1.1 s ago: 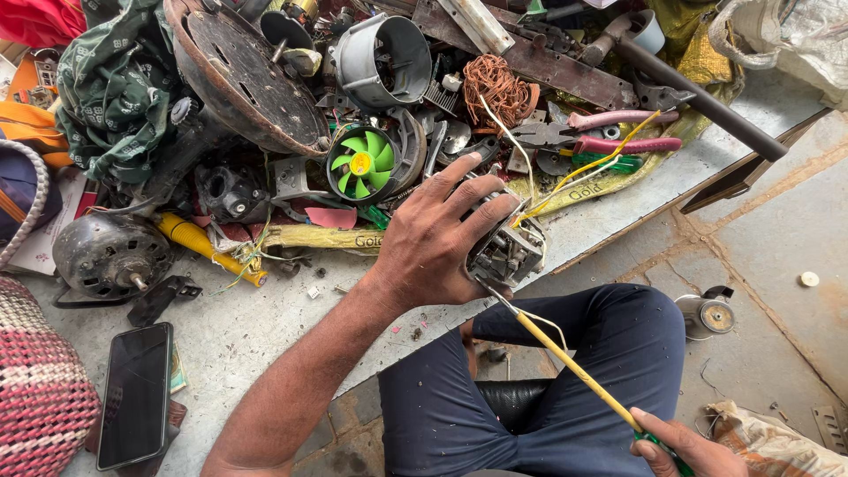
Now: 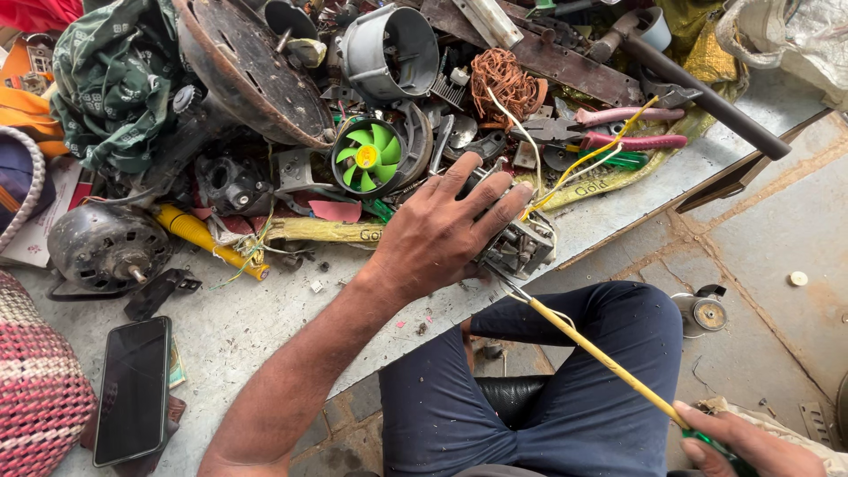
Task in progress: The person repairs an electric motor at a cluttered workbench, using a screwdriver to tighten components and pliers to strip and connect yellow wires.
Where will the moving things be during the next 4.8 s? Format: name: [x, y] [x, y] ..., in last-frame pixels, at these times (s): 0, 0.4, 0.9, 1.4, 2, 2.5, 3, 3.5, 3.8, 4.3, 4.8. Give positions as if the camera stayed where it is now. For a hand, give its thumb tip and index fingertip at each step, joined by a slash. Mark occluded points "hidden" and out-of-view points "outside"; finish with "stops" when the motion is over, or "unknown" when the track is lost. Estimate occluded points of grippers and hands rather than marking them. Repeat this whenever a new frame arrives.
long yellow screwdriver with green handle: [629, 379] [640, 373] [645, 367] [643, 370] [657, 376] [652, 381] [661, 380] [660, 376] [656, 380] [664, 371] [665, 368]
left hand: [487, 220]/[525, 185] [494, 211]/[521, 178] [497, 205]/[511, 187] [495, 206]/[511, 188] [495, 200]/[515, 180] stops
right hand: [689, 439]/[685, 407] [727, 430]/[706, 408] [720, 429]/[698, 391] [724, 428]/[688, 394] [725, 427]/[719, 401] [728, 431]/[712, 408] [729, 427]/[728, 400] [742, 426]/[736, 411] [749, 429]/[741, 441] [746, 423]/[730, 423] [730, 434]/[743, 408]

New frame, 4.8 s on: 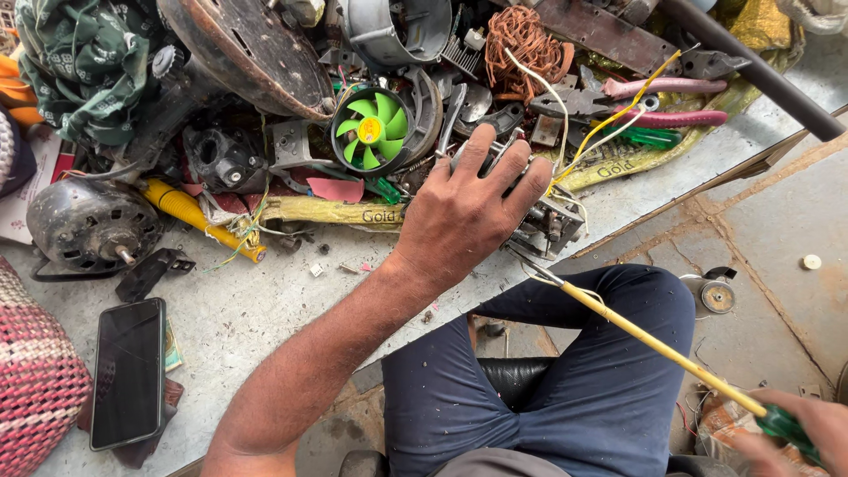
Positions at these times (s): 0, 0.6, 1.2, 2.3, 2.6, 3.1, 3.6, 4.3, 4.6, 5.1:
long yellow screwdriver with green handle: [678, 358] [675, 369] [687, 375] [683, 368] [686, 364] [658, 352] [690, 374] [567, 269] [596, 241] [599, 222]
left hand: [519, 184]/[540, 157] [514, 188]/[537, 159] [515, 189]/[540, 162] [519, 189]/[537, 164] [518, 188]/[537, 159] [520, 187]/[540, 157] [507, 181]/[538, 136] [504, 181]/[513, 119] stops
right hand: [743, 428]/[758, 401] [776, 422]/[760, 405] [761, 429]/[758, 412] [736, 429]/[752, 396] [738, 407]/[765, 400] [649, 364]/[650, 336] [655, 321]/[682, 307] [528, 234]/[529, 245] [537, 227]/[536, 230] [532, 224]/[536, 216]

